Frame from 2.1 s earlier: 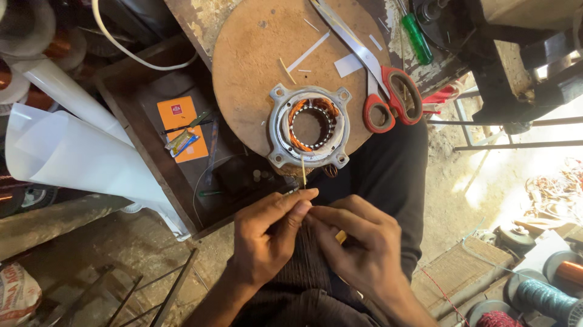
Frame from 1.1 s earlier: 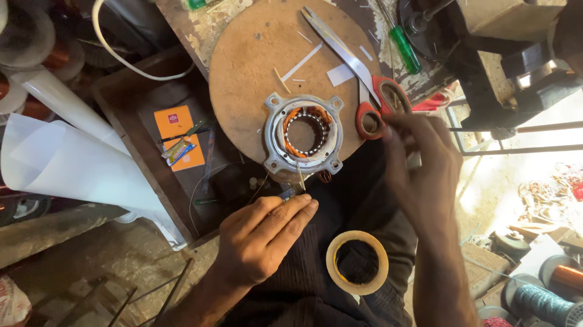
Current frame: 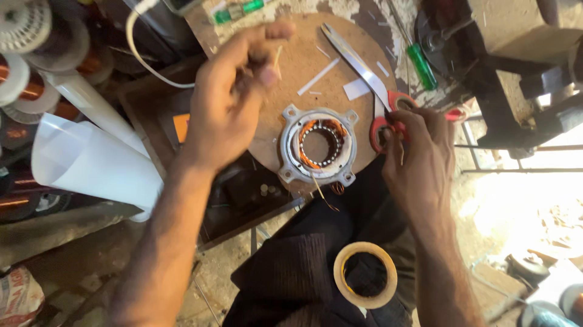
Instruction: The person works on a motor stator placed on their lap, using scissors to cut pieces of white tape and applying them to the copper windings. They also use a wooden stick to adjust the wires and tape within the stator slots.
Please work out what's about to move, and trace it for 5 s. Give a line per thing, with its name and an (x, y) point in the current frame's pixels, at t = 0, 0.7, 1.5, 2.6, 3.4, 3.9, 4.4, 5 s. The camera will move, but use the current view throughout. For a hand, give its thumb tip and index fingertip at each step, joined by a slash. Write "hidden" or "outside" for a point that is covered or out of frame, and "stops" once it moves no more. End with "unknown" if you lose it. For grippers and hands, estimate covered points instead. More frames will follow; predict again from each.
thin yellowish stick-like sleeve: (277, 57) (245, 119) (208, 189) (224, 185) (253, 191) (289, 194) (304, 167) (307, 179)
left hand: (279, 78)/(287, 51) (266, 177)/(257, 147) (207, 192)/(204, 177) (229, 192)/(217, 180) (259, 200)/(249, 187) (294, 207)/(295, 196) (295, 177)/(315, 159) (303, 176)/(311, 159)
right hand: (393, 135)/(397, 116) (412, 171)/(421, 157) (278, 198)/(277, 184) (267, 207)/(274, 195) (271, 200)/(281, 160) (308, 224)/(310, 217) (374, 162)/(373, 158) (357, 200)/(354, 194)

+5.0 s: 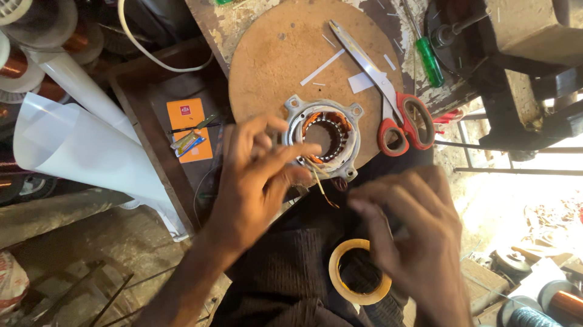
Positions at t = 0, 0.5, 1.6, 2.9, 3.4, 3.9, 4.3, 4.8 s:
stator in silver metal housing: (322, 138) (322, 138) (322, 138) (347, 157) outside outside hidden hidden
bare stator with copper windings: hidden hidden hidden outside (541, 280) (380, 227) (331, 149) (336, 136)
left hand: (309, 174)/(319, 156) (310, 208)/(323, 194) (309, 217)/(315, 206) (336, 195)/(336, 162) (517, 150)/(522, 98) outside (348, 220)/(339, 161) (317, 170)/(316, 161)
right hand: (364, 201)/(362, 195) (324, 212)/(325, 198) (337, 199)/(351, 187) outside outside/(582, 296) (446, 213)/(400, 203) (381, 127)/(358, 127) (347, 177)/(340, 155)

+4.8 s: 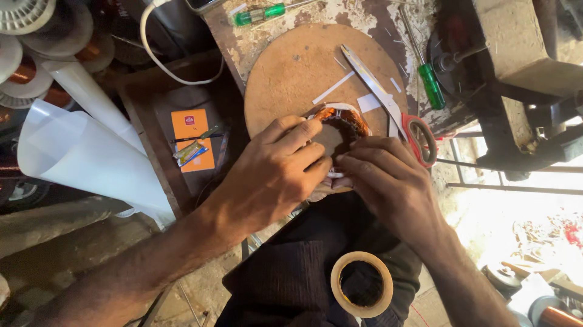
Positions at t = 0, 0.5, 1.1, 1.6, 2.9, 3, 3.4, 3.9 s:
left hand: (316, 172)/(316, 164) (321, 140)/(333, 136) (315, 178)/(307, 183) (309, 157)/(333, 150) (308, 184)/(308, 177) (312, 188)/(311, 182) (310, 177)/(306, 180) (308, 183)/(316, 172)
right hand: (344, 181)/(338, 158) (331, 188)/(334, 162) (348, 198)/(337, 171) (325, 199)/(330, 170) (339, 209)/(335, 178) (342, 208)/(333, 175) (346, 200)/(333, 176) (339, 195)/(337, 174)

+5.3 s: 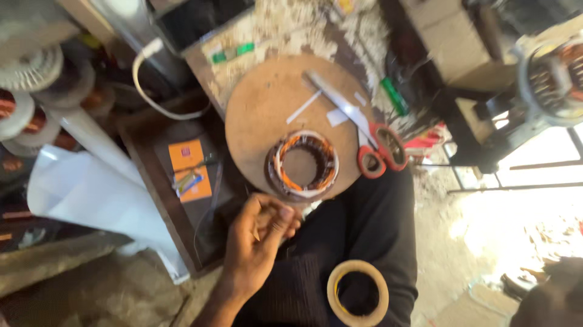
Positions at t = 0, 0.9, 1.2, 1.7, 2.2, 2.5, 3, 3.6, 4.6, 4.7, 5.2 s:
bare stator with copper windings: (303, 164) (303, 164) (303, 164) (312, 154) stops
left hand: (290, 210)/(289, 206) (286, 230)/(306, 235) (256, 259)/(260, 255) (297, 167)/(290, 154) (223, 194)/(218, 180) (156, 216)/(150, 197) (335, 214)/(348, 207) (313, 224)/(310, 215) (307, 221)/(308, 207) (290, 196)/(289, 187) (313, 237)/(312, 223)
right hand: (572, 265)/(579, 258) (401, 228)/(389, 234) (344, 196)/(347, 186) (537, 281)/(540, 274) (340, 208)/(356, 179) (371, 202)/(372, 196) (363, 308)/(364, 307) (350, 251)/(345, 241) (338, 207)/(337, 199) (336, 214)/(335, 210) (332, 215)/(331, 202)

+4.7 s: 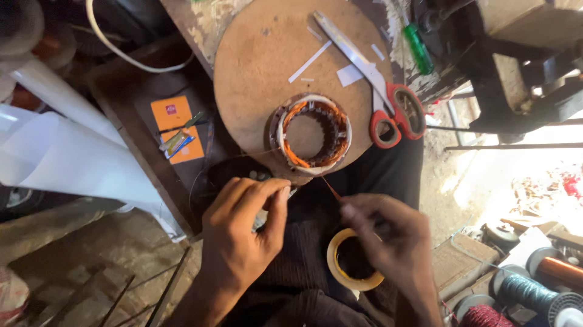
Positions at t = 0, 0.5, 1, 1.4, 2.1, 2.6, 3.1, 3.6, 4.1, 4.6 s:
roll of masking tape: (356, 259) (356, 259) (356, 259) (356, 259) (356, 259) (356, 259) (356, 259) (384, 243) (376, 232) (341, 241)
red-handled scissors: (378, 85) (378, 85) (378, 85) (378, 85) (406, 145) (287, 294) (415, 115) (381, 53) stops
left hand: (290, 198)/(288, 187) (318, 245)/(317, 230) (322, 235)/(323, 224) (312, 217)/(314, 212) (267, 259)/(261, 252) (224, 310)/(219, 303) (298, 294)/(311, 291) (402, 295)/(407, 267) (423, 272)/(416, 230) (398, 262)/(394, 252)
right hand: (341, 212)/(339, 206) (336, 210)/(334, 195) (336, 206)/(329, 194) (328, 253)/(319, 244) (420, 193)/(429, 161) outside (433, 166)/(444, 151) (454, 290)/(465, 254) (444, 247)/(447, 247) (411, 267)/(435, 225)

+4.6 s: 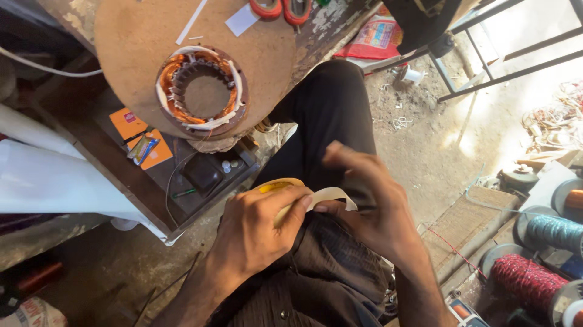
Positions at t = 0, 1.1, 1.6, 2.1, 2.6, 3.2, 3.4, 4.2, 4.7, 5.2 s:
bare stator with copper windings: (202, 92) (202, 92) (204, 92) (208, 92) (210, 92) (205, 85) (208, 91) (202, 93) (216, 84) (216, 84)
roll of masking tape: (278, 198) (328, 229) (328, 229) (328, 229) (328, 229) (328, 229) (328, 229) (328, 229) (328, 229) (354, 196)
strip of white tape: (332, 195) (301, 141) (225, 136) (228, 126) (227, 119) (229, 114) (227, 114) (218, 130) (223, 117) (223, 117)
left hand: (305, 199)/(305, 191) (195, 134)/(176, 82) (207, 168)/(160, 70) (190, 116)/(161, 53) (180, 120)/(193, 112) (191, 132)/(192, 122) (193, 121)/(199, 112) (183, 119)/(190, 120) (229, 171)/(241, 153) (339, 225)/(347, 207)
right hand: (324, 204)/(338, 153) (291, 145)/(296, 99) (226, 136)/(235, 70) (231, 131)/(247, 65) (230, 116)/(220, 49) (232, 103)/(235, 76) (216, 116)/(213, 105) (224, 107)/(207, 110) (310, 111)/(312, 78) (409, 219)/(387, 177)

